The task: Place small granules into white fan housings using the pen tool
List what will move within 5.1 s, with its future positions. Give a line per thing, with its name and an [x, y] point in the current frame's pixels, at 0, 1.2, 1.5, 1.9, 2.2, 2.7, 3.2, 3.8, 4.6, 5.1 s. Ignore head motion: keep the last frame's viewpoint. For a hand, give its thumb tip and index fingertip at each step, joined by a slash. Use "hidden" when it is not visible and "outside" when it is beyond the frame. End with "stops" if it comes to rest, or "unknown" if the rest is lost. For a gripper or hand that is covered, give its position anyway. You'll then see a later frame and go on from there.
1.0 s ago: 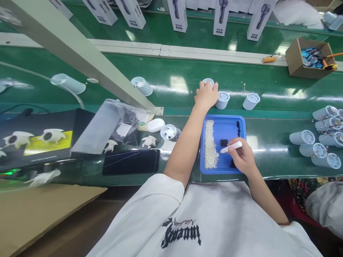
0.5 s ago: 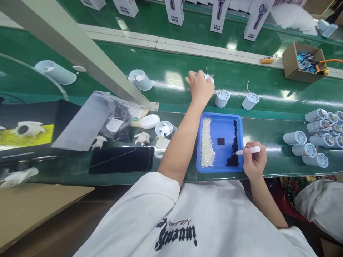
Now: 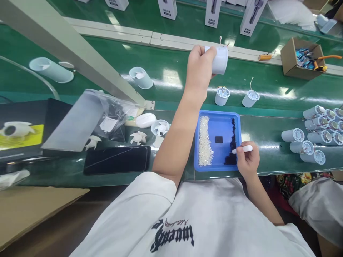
white pen tool: [243, 149] [264, 125] [268, 124] [267, 125] [244, 126] [240, 130] [244, 121] [236, 124] [228, 148] [231, 150]
white cylindrical fan housing: [217, 60] [257, 79] [266, 82] [268, 89] [286, 92] hidden hidden [237, 74] [227, 96] [227, 96]
white cylindrical fan housing: [141, 78] [141, 78] [141, 78] [141, 78] [141, 78] [141, 78] [141, 78] [141, 78] [188, 80] [197, 84]
left hand: [210, 52]/[205, 58] [248, 69]/[240, 75] [255, 76]/[247, 79] [261, 85]/[252, 90] [265, 67]/[241, 92] [274, 59]/[238, 89] [288, 49]/[239, 86] [242, 78]/[229, 74] [207, 90]/[204, 82] [200, 90]/[201, 81]
right hand: [238, 148]/[239, 149] [263, 132]/[267, 127] [266, 128]/[270, 123] [268, 127]/[269, 123] [239, 129]/[231, 125] [236, 133]/[221, 130] [236, 127]/[224, 124] [234, 128]/[228, 127] [225, 147]/[225, 148] [227, 148]/[228, 150]

